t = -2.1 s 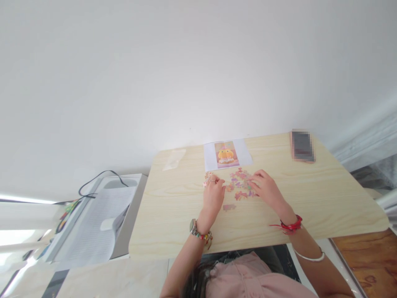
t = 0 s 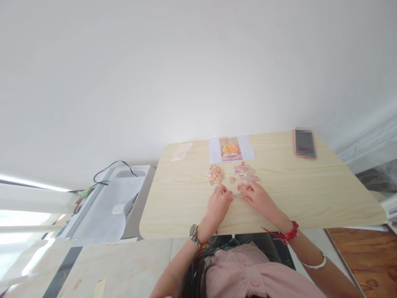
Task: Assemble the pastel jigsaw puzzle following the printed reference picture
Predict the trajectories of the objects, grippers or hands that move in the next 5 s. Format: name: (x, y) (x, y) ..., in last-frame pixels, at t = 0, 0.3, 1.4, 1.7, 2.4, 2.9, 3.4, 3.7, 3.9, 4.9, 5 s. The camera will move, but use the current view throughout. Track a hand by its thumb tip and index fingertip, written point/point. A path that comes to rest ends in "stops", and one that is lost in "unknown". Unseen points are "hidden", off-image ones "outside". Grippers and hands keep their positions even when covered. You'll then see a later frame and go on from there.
left hand: (230, 198)/(232, 196) (229, 197)/(231, 200) (230, 197)/(231, 200) (230, 197)/(230, 199) (226, 198)/(228, 193) (225, 197)/(228, 193) (222, 192)/(223, 186) (222, 192)/(223, 187) (222, 193)/(224, 188) (224, 181)/(226, 177) (224, 180)/(226, 177)
right hand: (243, 195)/(240, 195) (243, 196)/(240, 197) (241, 196)/(240, 197) (241, 196)/(239, 197) (267, 187)/(262, 186) (262, 185)/(258, 185) (260, 188)/(260, 186) (262, 186)/(261, 186) (264, 186)/(261, 184) (252, 180)/(247, 177) (254, 176)/(249, 174)

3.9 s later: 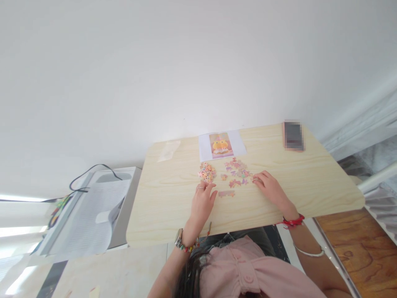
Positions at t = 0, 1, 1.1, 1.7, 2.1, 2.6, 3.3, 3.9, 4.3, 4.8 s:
left hand: (214, 192)/(216, 187) (215, 179)/(218, 175) (215, 179)/(217, 175) (215, 178)/(217, 174) (217, 177)/(219, 173) (219, 176)/(221, 174) (224, 174)/(226, 172) (217, 179)/(220, 176) (217, 179)/(219, 176) (211, 179)/(215, 176)
right hand: (256, 182)/(252, 180) (244, 177)/(238, 174) (245, 173)/(241, 171) (240, 171)/(236, 172) (232, 166)/(229, 167) (238, 178)/(234, 180) (245, 166)/(243, 168) (248, 166)/(246, 167) (245, 167)/(244, 171) (245, 162)/(241, 160)

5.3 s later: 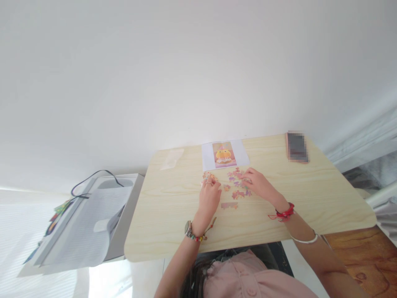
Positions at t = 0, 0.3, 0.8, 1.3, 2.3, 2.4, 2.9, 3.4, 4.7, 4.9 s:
left hand: (218, 191)/(220, 188) (223, 189)/(225, 189) (224, 188)/(225, 185) (225, 188)/(224, 187) (222, 198)/(222, 195) (226, 207)/(227, 203) (235, 216)/(237, 210) (235, 216)/(239, 207) (227, 191)/(227, 188) (225, 187)/(225, 184)
right hand: (244, 182)/(238, 180) (231, 192)/(229, 190) (234, 188)/(233, 186) (231, 188)/(228, 188) (234, 192)/(234, 193) (239, 198)/(237, 197) (242, 205)/(242, 206) (241, 205)/(242, 209) (259, 193)/(255, 193) (257, 186)/(253, 186)

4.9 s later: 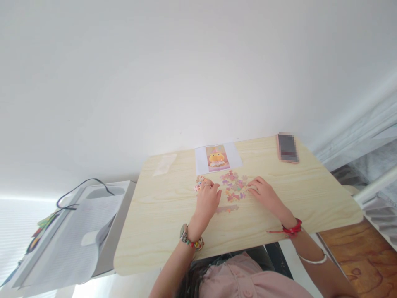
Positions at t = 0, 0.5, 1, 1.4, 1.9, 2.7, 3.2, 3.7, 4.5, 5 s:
left hand: (218, 191)/(219, 187) (222, 187)/(224, 184) (219, 196)/(221, 191) (222, 202)/(224, 198) (230, 213)/(234, 209) (237, 223)/(238, 209) (237, 222)/(237, 209) (238, 223)/(240, 208) (214, 212)/(214, 204) (215, 213)/(215, 210)
right hand: (250, 188)/(247, 188) (240, 183)/(238, 184) (243, 189)/(238, 189) (241, 191)/(240, 191) (245, 211)/(244, 207) (244, 208)/(245, 207) (243, 207)/(244, 205) (242, 206)/(241, 203) (255, 197)/(251, 197) (251, 193)/(249, 193)

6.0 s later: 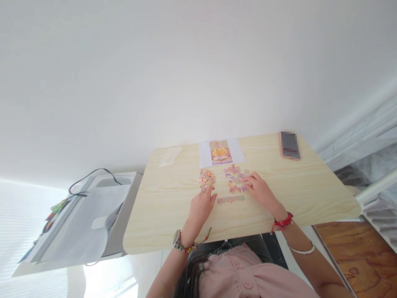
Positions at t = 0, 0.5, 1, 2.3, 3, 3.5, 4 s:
left hand: (214, 195)/(213, 190) (210, 195)/(210, 191) (211, 195)/(211, 191) (235, 209)/(236, 205) (235, 202)/(235, 198) (212, 195)/(213, 193) (210, 194)/(211, 191)
right hand: (247, 184)/(242, 183) (252, 173)/(248, 169) (251, 173)/(250, 173) (248, 207)/(248, 208) (253, 193)/(252, 197) (250, 179)/(248, 178) (245, 176)/(242, 175)

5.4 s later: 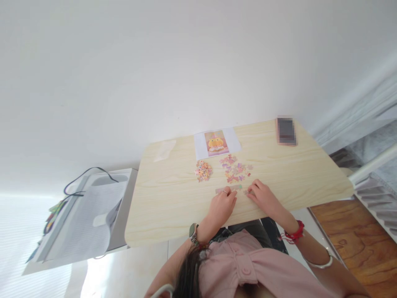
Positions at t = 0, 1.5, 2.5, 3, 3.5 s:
left hand: (235, 199)/(236, 195) (234, 200)/(238, 193) (226, 193)/(227, 187) (229, 195)/(230, 191) (234, 201)/(236, 198)
right hand: (249, 194)/(248, 194) (243, 192)/(242, 195) (255, 171)/(253, 170) (258, 177)/(259, 174) (249, 191)/(249, 191)

